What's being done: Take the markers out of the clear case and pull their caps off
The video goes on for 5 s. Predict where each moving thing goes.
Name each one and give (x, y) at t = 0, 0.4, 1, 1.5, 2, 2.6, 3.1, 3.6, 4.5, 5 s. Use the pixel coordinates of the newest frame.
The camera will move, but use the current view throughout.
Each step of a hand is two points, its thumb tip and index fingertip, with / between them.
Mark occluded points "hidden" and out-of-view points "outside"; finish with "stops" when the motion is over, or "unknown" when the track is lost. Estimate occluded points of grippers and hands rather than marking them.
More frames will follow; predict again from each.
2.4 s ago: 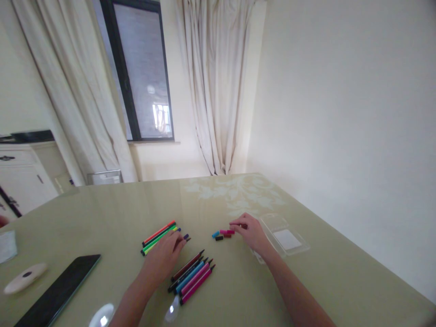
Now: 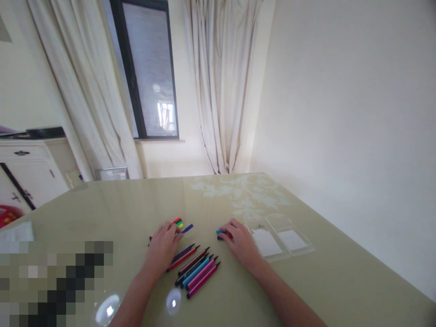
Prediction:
blue marker: (181, 233) (212, 235) (179, 240) (184, 250) stops
yellow marker: (176, 230) (176, 230) (176, 230) (176, 230) (190, 229) (190, 228) (179, 246) (175, 250) stops
light green marker: (176, 227) (176, 227) (176, 227) (176, 227) (176, 227) (176, 227) (176, 227) (169, 234) (208, 235) (179, 242)
blue marker cap: (189, 228) (220, 233) (238, 229) (238, 238) stops
yellow marker cap: (181, 227) (181, 227) (181, 227) (181, 227) (197, 224) (244, 212) (217, 232) (209, 235) stops
light green marker cap: (180, 224) (180, 224) (180, 224) (180, 224) (180, 224) (180, 224) (180, 224) (179, 229) (216, 235) (243, 218)
left hand: (182, 234)/(182, 236) (209, 238)/(212, 240) (182, 240)/(180, 244) (169, 230)/(170, 231) (185, 230)/(186, 234) (189, 229)/(189, 235) (181, 239)/(179, 241) (169, 234)/(168, 235) (208, 238)/(204, 242) (177, 236)/(174, 244)
right hand: (220, 234)/(218, 232) (216, 236)/(213, 238) (241, 228)/(238, 229) (241, 238)/(239, 237) (234, 228)/(234, 229) (243, 212)/(240, 211) (220, 232)/(214, 230) (213, 237)/(208, 238) (215, 234)/(212, 234) (243, 219)/(238, 215)

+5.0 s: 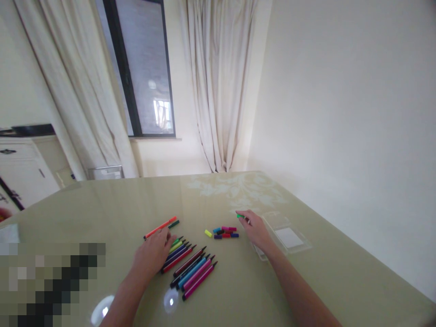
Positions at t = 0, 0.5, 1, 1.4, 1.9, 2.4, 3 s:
light green marker: (173, 243) (162, 252) stops
dark green marker: (169, 227) (171, 230) (187, 225) (204, 232) (164, 243) (156, 251) (156, 251)
orange marker: (160, 228) (160, 228) (160, 228) (160, 228) (160, 228) (159, 230) (201, 235)
light green marker cap: (240, 216) (232, 222) (228, 225) hidden hidden hidden hidden
dark green marker cap: (176, 223) (177, 226) (196, 219) (215, 230) (220, 221) (217, 224) hidden
left hand: (173, 235)/(170, 243) (160, 233)/(159, 235) (186, 227)/(188, 225) (199, 234)/(197, 240) (169, 240)/(168, 243) (159, 230)/(161, 231) (204, 235)/(204, 241)
right hand: (240, 217)/(235, 213) (236, 224)/(228, 222) (233, 223)/(225, 221) (219, 225)/(214, 227) (222, 221)/(217, 222) (219, 222)/(215, 225) (210, 232)/(205, 232)

